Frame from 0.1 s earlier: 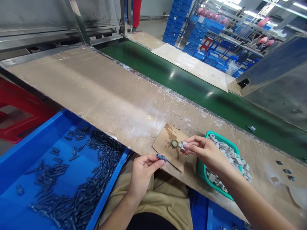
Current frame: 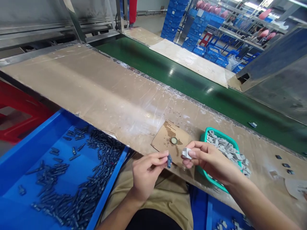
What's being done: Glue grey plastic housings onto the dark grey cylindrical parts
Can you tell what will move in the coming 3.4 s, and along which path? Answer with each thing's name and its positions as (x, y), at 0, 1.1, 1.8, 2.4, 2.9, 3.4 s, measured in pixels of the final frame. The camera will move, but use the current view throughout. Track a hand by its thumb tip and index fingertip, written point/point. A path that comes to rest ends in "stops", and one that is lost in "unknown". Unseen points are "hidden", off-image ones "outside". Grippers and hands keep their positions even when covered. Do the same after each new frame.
grey plastic housing: hidden (236, 108) (268, 114) stops
dark grey cylindrical part: (169, 161) (233, 108) (270, 116) stops
grey plastic housing: hidden hidden hidden hidden (219, 131) (175, 140)
dark grey cylindrical part: hidden hidden hidden hidden (114, 159) (144, 158)
right hand: (187, 152)/(187, 155) (227, 106)/(226, 107) (212, 133)/(214, 132) (215, 136)/(211, 133) (219, 132)/(214, 129) (176, 141)/(171, 139)

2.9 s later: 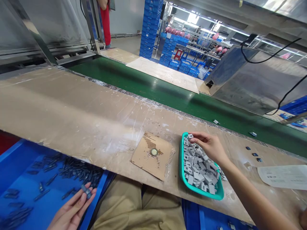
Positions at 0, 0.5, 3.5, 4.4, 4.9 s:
grey plastic housing: (190, 137) (152, 154) (207, 123) stops
dark grey cylindrical part: (86, 190) (122, 180) (208, 124) stops
grey plastic housing: hidden hidden (199, 142) (149, 152) (141, 157)
dark grey cylindrical part: hidden hidden (84, 190) (105, 192) (95, 193)
left hand: (85, 195)/(87, 186) (123, 180)/(123, 178) (83, 193)/(83, 185) (123, 183)/(125, 174) (121, 186)/(125, 180)
right hand: (191, 138)/(188, 136) (155, 154)/(151, 152) (197, 138)/(194, 140) (160, 149)/(155, 144) (156, 152)/(151, 146)

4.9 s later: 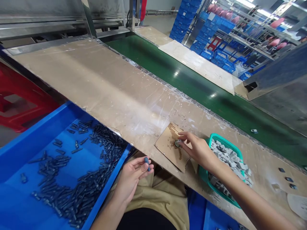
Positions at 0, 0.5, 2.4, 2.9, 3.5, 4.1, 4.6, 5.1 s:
grey plastic housing: (178, 142) (185, 144) (252, 117) (269, 129) stops
dark grey cylindrical part: (147, 162) (157, 162) (250, 117) (267, 128) stops
grey plastic housing: hidden hidden hidden hidden (232, 139) (184, 142) (179, 143) (191, 150)
dark grey cylindrical part: hidden hidden hidden hidden (113, 152) (145, 167) (152, 173) (164, 163)
left hand: (151, 162)/(149, 158) (160, 164)/(156, 161) unknown
right hand: (182, 142)/(178, 136) (186, 144)/(187, 137) (236, 122)/(235, 121) (217, 143)/(212, 140) (237, 140)/(232, 136) (184, 144)/(181, 141) (180, 144)/(178, 141) (193, 152)/(189, 148)

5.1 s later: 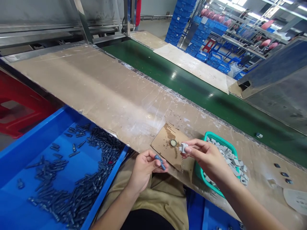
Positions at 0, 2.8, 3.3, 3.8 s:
grey plastic housing: (184, 148) (243, 121) stops
dark grey cylindrical part: (160, 162) (240, 120) stops
grey plastic housing: hidden (239, 138) (180, 140) (180, 141)
dark grey cylindrical part: hidden hidden (138, 156) (160, 155)
right hand: (185, 149)/(182, 146) (223, 140)/(215, 141) (178, 143)/(176, 142) (180, 146)/(179, 145)

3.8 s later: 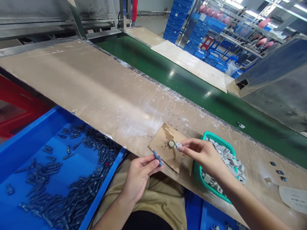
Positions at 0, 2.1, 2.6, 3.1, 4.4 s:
grey plastic housing: (179, 146) (250, 117) stops
dark grey cylindrical part: (158, 158) (251, 113) stops
grey plastic housing: hidden hidden hidden (220, 140) (175, 142)
right hand: (179, 148)/(178, 147) (208, 140)/(212, 148) (206, 140)/(210, 148) (222, 140)/(213, 135) (176, 144)/(174, 137)

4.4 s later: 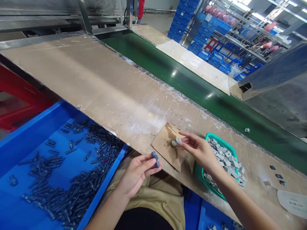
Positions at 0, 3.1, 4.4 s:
grey plastic housing: (178, 141) (258, 131) (258, 131)
dark grey cylindrical part: (155, 159) (254, 130) (254, 130)
grey plastic housing: hidden (215, 141) (186, 152)
right hand: (179, 143)/(177, 136) (219, 143)/(211, 138) (188, 154)/(185, 147)

